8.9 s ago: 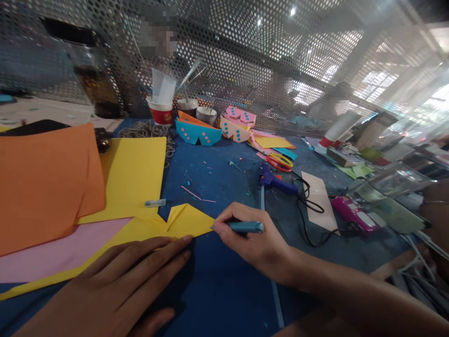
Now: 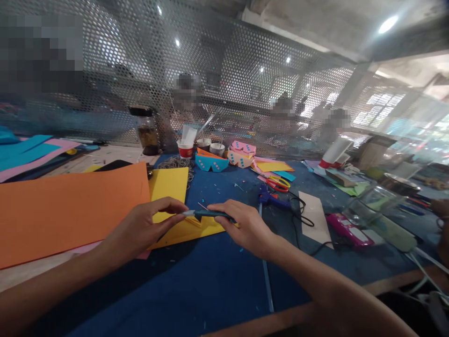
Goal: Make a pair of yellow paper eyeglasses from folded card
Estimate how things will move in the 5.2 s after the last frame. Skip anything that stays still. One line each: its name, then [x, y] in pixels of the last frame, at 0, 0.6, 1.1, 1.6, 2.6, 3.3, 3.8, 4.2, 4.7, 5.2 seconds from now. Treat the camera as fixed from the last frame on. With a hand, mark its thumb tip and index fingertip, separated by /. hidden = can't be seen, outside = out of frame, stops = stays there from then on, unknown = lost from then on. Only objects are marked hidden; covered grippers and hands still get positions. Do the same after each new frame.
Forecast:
folded yellow paper eyeglasses: [196, 228] [196, 228] [196, 228] [198, 228] [186, 193] [192, 204] [200, 215] stops
blue pen: [210, 214] [207, 220] [223, 194] stops
translucent blue pen cap: [189, 213] [190, 221] [213, 189] stops
left hand: [188, 215]/[185, 213] [189, 220]/[186, 222] [186, 215]/[189, 203] [178, 211]/[179, 208] [208, 231]/[212, 223] [200, 218]/[193, 233] [202, 228]/[194, 239] [186, 242]/[202, 242] [184, 244]/[203, 248] [180, 243]/[204, 246]
right hand: [215, 218]/[205, 211] [212, 222]/[205, 220] [231, 195]/[226, 186] [232, 224]/[234, 223] [223, 205]/[229, 208] [214, 237]/[206, 236] [210, 243]/[209, 245] [210, 247]/[207, 246] stops

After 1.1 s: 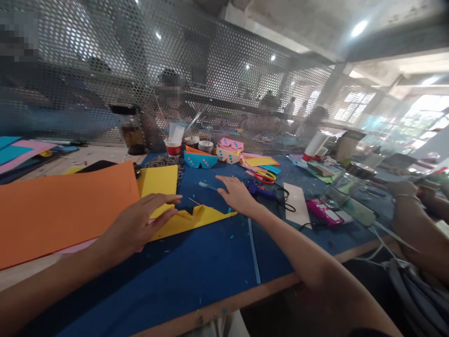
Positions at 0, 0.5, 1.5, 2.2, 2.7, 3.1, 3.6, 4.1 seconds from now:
folded yellow paper eyeglasses: [189, 221] [189, 221] [175, 187] [182, 197] [191, 208] stops
left hand: [176, 209]/[179, 198] [168, 206]/[170, 204] [199, 221]/[203, 215] [190, 210]/[184, 224] [193, 220]/[186, 231] [178, 234]/[194, 233] [176, 236]/[195, 238] [173, 234]/[195, 237]
right hand: [221, 189]/[215, 181] [222, 215]/[224, 215] [212, 197]/[218, 199] [204, 225]/[197, 225] [201, 232]/[201, 235] [201, 236]/[199, 236] stops

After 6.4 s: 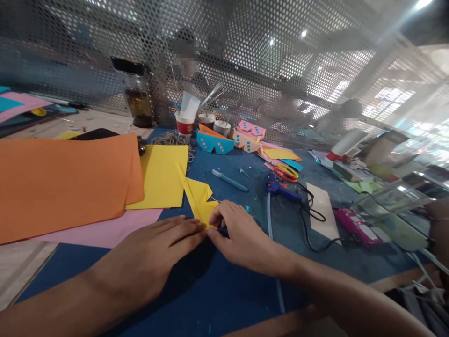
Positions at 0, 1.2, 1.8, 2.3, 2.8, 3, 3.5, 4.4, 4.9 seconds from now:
folded yellow paper eyeglasses: [200, 201] [201, 204] [202, 205] [206, 221] [206, 220] [206, 220] [163, 164] [205, 203] [206, 201]
left hand: [171, 248]/[206, 238] [173, 249]/[208, 239] [174, 243]/[211, 236] [185, 236]/[195, 243] [187, 220]/[194, 219] [187, 214]/[193, 208] [146, 161]/[164, 168] [188, 203]/[178, 215] [201, 246]/[219, 223]
right hand: [213, 228]/[214, 226] [222, 230]/[213, 225] [231, 199]/[219, 192] [227, 194]/[220, 192] [208, 186]/[204, 188] [206, 187]/[205, 188] [217, 172]/[216, 172] [229, 230]/[219, 233] [230, 233]/[222, 231]

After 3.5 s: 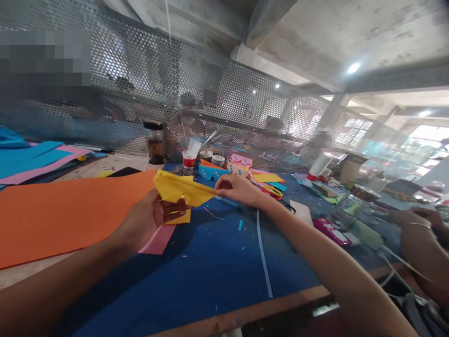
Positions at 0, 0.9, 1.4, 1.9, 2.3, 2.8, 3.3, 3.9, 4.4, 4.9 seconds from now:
folded yellow paper eyeglasses: [180, 189] [209, 216] [209, 216] [208, 216] [208, 216] stops
left hand: [172, 188]/[180, 192] [197, 216]/[188, 228] [206, 254]/[220, 233] [206, 256]/[222, 234] [207, 254]/[223, 233] [207, 254]/[222, 234] [207, 253]/[221, 233] [207, 251]/[223, 236] [209, 251]/[224, 233] [210, 249]/[226, 234]
right hand: [217, 193]/[216, 193] [227, 236]/[220, 238] [228, 240]/[222, 238] [228, 241]/[222, 239] [226, 240]/[222, 239] [221, 233]/[225, 237] [222, 231]/[226, 234] [220, 231]/[224, 230] stops

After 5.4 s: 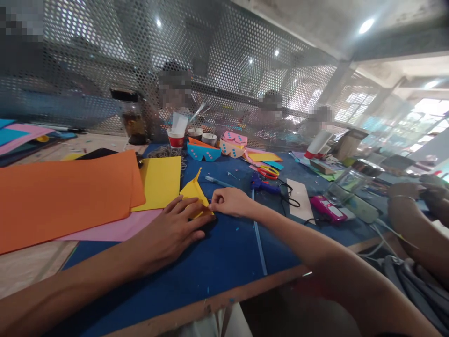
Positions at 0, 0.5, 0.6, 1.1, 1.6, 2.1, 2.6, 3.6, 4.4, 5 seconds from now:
folded yellow paper eyeglasses: [196, 196] [195, 194] [195, 195] [197, 201] [198, 205] [197, 205] [190, 200] [205, 197] [195, 184] [196, 181]
left hand: [203, 230]/[215, 219] [205, 227]/[214, 219] [206, 227]/[214, 219] [186, 189]/[191, 175] [186, 193]/[199, 188] [193, 185]/[194, 188] [192, 180]/[190, 173] [193, 184]/[194, 172] [178, 174]/[174, 173] [173, 171]/[174, 170]
right hand: [209, 207]/[214, 208] [208, 204]/[214, 207] [209, 204]/[215, 208] [207, 204]/[213, 206] [207, 204]/[213, 207] [206, 205]/[212, 203] [209, 205]/[208, 205] [211, 191]/[208, 170] [218, 174]/[215, 172] [220, 177]/[219, 177]

